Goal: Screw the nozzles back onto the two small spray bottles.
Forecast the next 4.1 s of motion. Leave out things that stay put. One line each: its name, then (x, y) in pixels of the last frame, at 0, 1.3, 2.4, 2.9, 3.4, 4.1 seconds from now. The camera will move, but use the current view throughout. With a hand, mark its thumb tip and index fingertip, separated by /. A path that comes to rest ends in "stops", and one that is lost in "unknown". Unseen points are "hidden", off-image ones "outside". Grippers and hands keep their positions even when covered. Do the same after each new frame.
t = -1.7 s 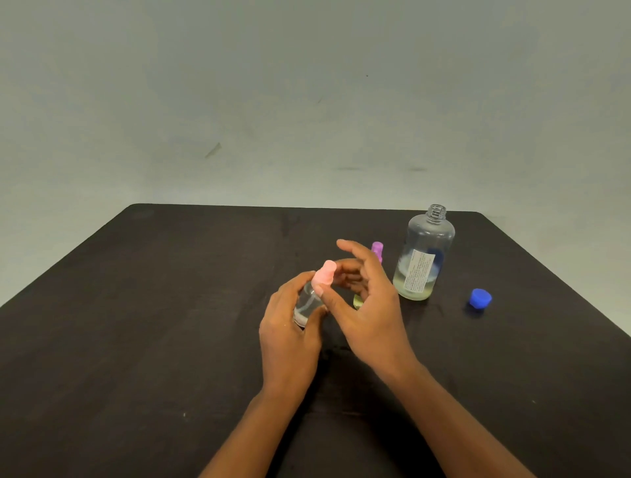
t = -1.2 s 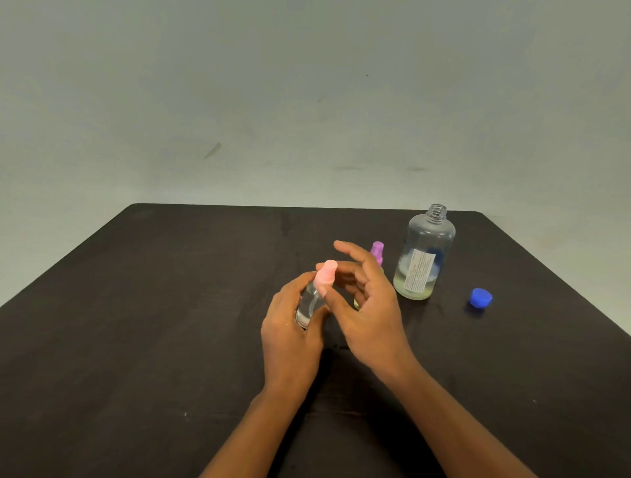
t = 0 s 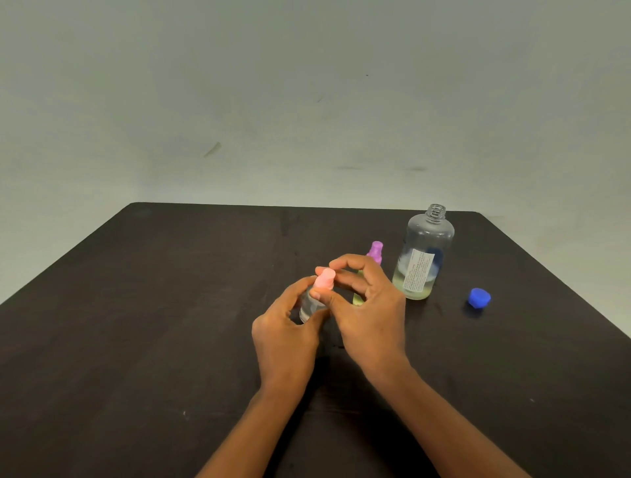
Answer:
small spray bottle with pink nozzle: (314, 299) (315, 294) (304, 289) (305, 287) (304, 287) (309, 280)
small spray bottle with purple nozzle: (369, 276) (369, 278) (330, 288) (330, 286) (330, 286) (333, 276)
left hand: (332, 306)/(324, 278) (329, 308)/(315, 269) (311, 305)/(300, 267) (311, 303)/(297, 265) (311, 308)/(298, 263) (312, 301)/(304, 255)
right hand: (314, 292)/(328, 270) (366, 285)/(367, 254) (323, 302)/(334, 257) (327, 300)/(327, 265) (326, 306)/(329, 262) (327, 296)/(331, 256)

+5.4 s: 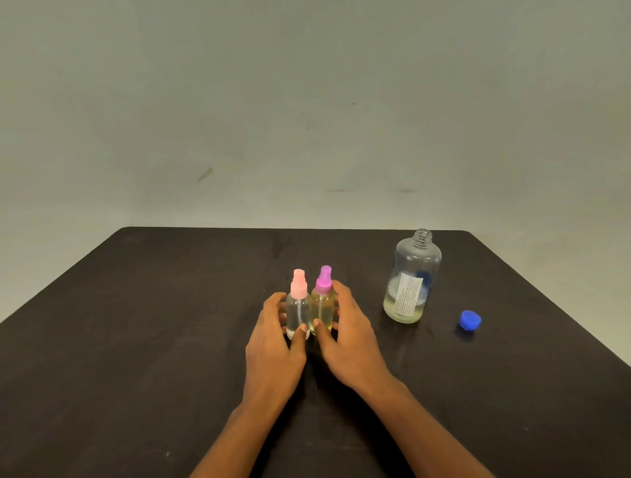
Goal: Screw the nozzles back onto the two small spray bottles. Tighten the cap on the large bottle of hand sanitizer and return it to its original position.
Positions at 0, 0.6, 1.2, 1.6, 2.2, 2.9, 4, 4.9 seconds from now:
blue bottle cap: (469, 319) (469, 319) (454, 313) (497, 245) (428, 229) stops
left hand: (305, 327)/(290, 293) (306, 327)/(288, 295) (348, 295)/(336, 256) (445, 260)/(408, 222) (427, 259)/(410, 230) (419, 259)/(409, 234) (425, 263)/(408, 231) (423, 264)/(409, 234)
right hand: (314, 322)/(323, 279) (321, 317)/(344, 266) (450, 322)/(447, 304) (487, 240)/(504, 238) (418, 233)/(428, 220) (421, 231)/(429, 213) (424, 233)/(430, 221) (420, 231)/(425, 223)

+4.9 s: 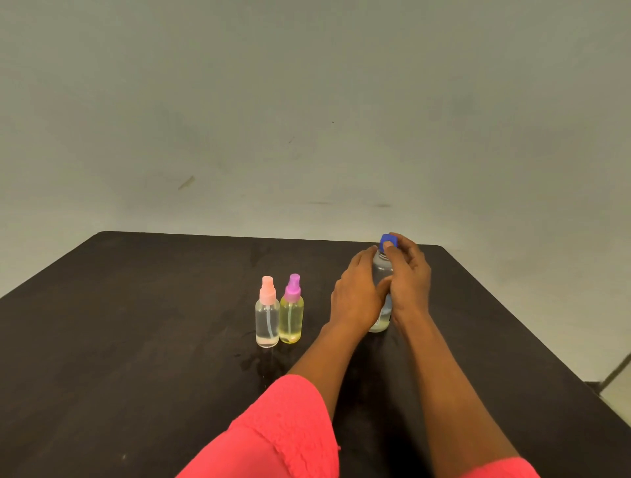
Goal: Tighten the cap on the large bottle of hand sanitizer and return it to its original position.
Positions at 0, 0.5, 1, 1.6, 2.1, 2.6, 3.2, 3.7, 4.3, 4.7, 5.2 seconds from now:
small spray bottle with pink nozzle: (267, 313) (267, 313) (267, 313) (267, 313) (267, 313) (267, 313) (275, 296) (291, 264) (304, 236) (304, 226) (303, 225)
small spray bottle with purple nozzle: (291, 310) (291, 310) (291, 310) (291, 310) (291, 310) (291, 310) (297, 296) (309, 265) (318, 237) (318, 228) (316, 225)
left hand: (387, 275)/(377, 246) (386, 276)/(379, 247) (390, 274)/(373, 244) (387, 274)/(374, 243) (396, 280)/(352, 229) (283, 317)/(232, 278) (281, 311)/(275, 293) (291, 278)/(288, 265) (303, 245)/(302, 240) (302, 236)/(298, 236) (301, 236)/(290, 227)
right hand: (386, 243)/(391, 236) (377, 247)/(395, 241) (391, 251)/(394, 239) (384, 253)/(395, 239) (415, 243)/(423, 233) (317, 313)/(328, 280) (293, 312)/(298, 291) (305, 283)/(308, 264) (315, 252)/(319, 237) (317, 239)/(322, 235) (316, 236)/(324, 236)

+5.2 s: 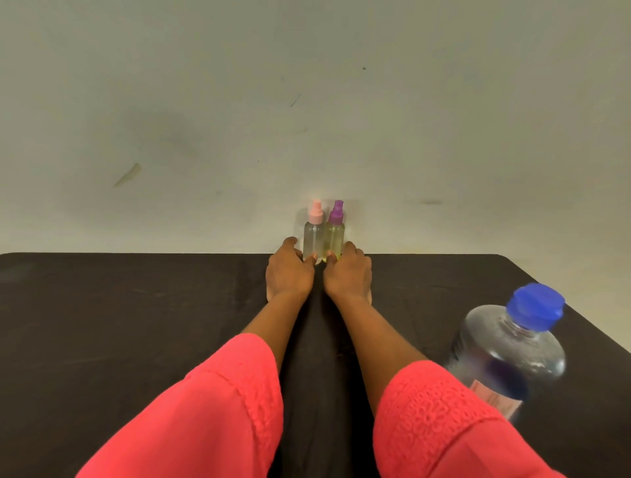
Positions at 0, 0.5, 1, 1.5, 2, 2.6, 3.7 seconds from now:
large clear hand sanitizer bottle: (504, 369) (504, 369) (504, 369) (504, 369) (504, 369) (455, 404) (266, 249)
blue bottle cap: (535, 306) (535, 306) (535, 306) (535, 306) (535, 306) (499, 322) (264, 194)
left hand: (312, 251)/(295, 237) (308, 289)/(282, 258) (310, 390)/(271, 335) (392, 459)/(333, 362) (503, 420)/(437, 321) (492, 429)/(433, 352) (268, 286)/(250, 266)
right hand: (334, 251)/(344, 248) (333, 276)/(353, 258) (332, 371)/(347, 339) outside/(592, 458) (486, 416)/(545, 337) (426, 443)/(445, 375) (257, 285)/(274, 249)

